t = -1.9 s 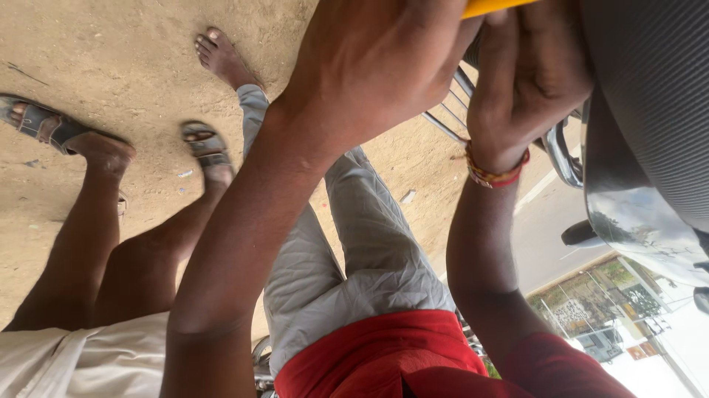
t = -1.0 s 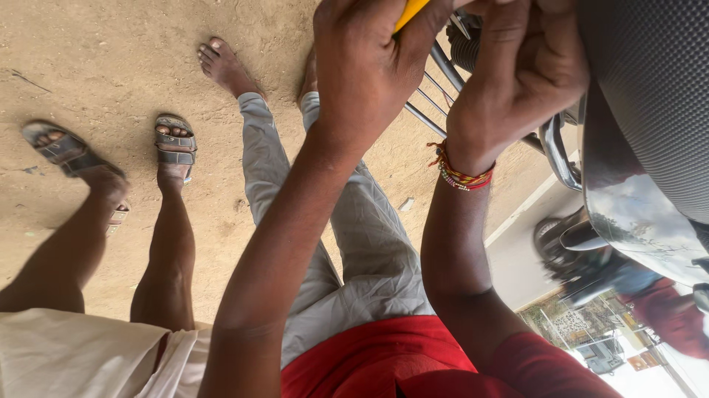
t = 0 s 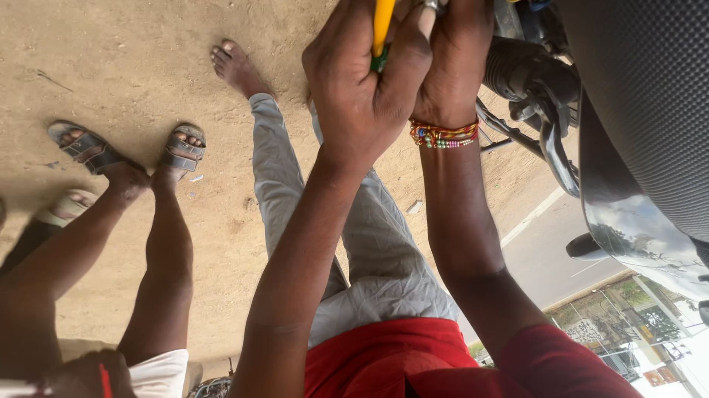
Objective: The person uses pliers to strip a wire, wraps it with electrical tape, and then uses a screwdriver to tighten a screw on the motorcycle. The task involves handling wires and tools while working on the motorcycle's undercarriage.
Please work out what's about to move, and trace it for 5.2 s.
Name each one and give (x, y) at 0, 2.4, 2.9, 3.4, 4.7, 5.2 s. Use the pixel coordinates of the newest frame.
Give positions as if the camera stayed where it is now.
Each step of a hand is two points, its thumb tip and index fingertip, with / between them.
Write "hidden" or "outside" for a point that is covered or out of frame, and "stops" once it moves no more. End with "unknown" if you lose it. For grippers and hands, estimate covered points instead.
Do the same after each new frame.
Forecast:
screwdriver with green handle and yellow shaft: (383, 20) hidden hidden (414, 114) (443, 62) (424, 90)
right hand: outside (541, 7)/(523, 34) (541, 2)/(515, 57) outside/(517, 37) (505, 16)/(484, 40) (485, 22)/(449, 37)

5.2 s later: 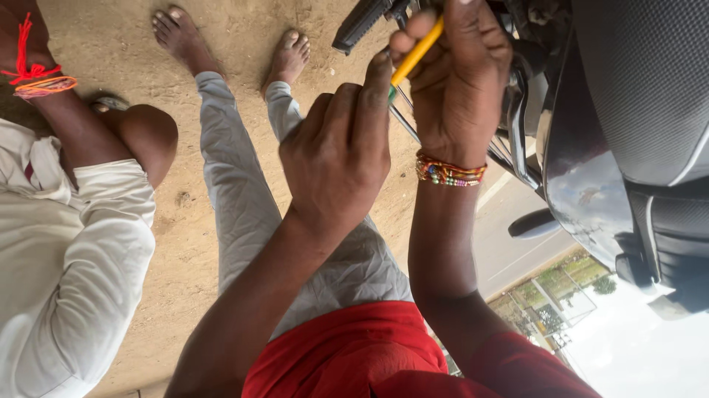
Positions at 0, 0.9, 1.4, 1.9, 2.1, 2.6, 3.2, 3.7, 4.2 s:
screwdriver with green handle and yellow shaft: (418, 53) (395, 40) (397, 39) (392, 46) (386, 42) (387, 48) (369, 28) (370, 30) (379, 31)
left hand: (402, 105)/(377, 68) (377, 87)/(353, 61) (351, 80)/(344, 55) (349, 72)/(364, 91) (345, 84)/(345, 81) (362, 102)/(351, 83) (340, 80)/(337, 44) (327, 72)/(334, 52) (347, 79)/(345, 50)
right hand: outside/(443, 3) (447, 4)/(418, 8) (456, 12)/(426, 8) (437, 27)/(409, 25) (484, 37)/(469, 14) (456, 145)/(463, 97) (423, 41)/(440, 11) outside outside

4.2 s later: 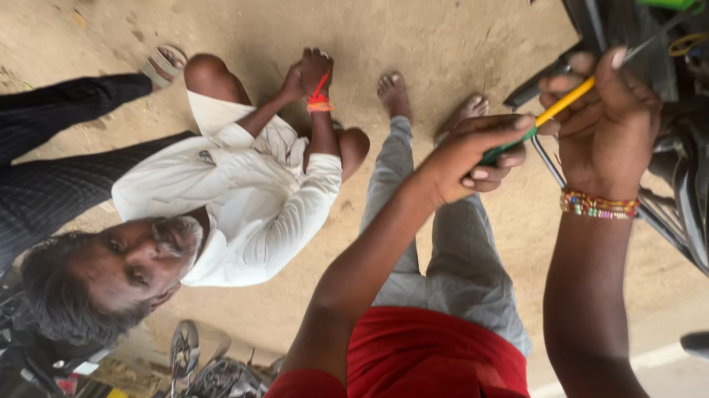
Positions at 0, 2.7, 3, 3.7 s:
screwdriver with green handle and yellow shaft: (565, 102) (585, 84) (450, 145) hidden
left hand: (523, 133)/(528, 113) (554, 119)/(558, 96) (429, 174)/(433, 179) unknown

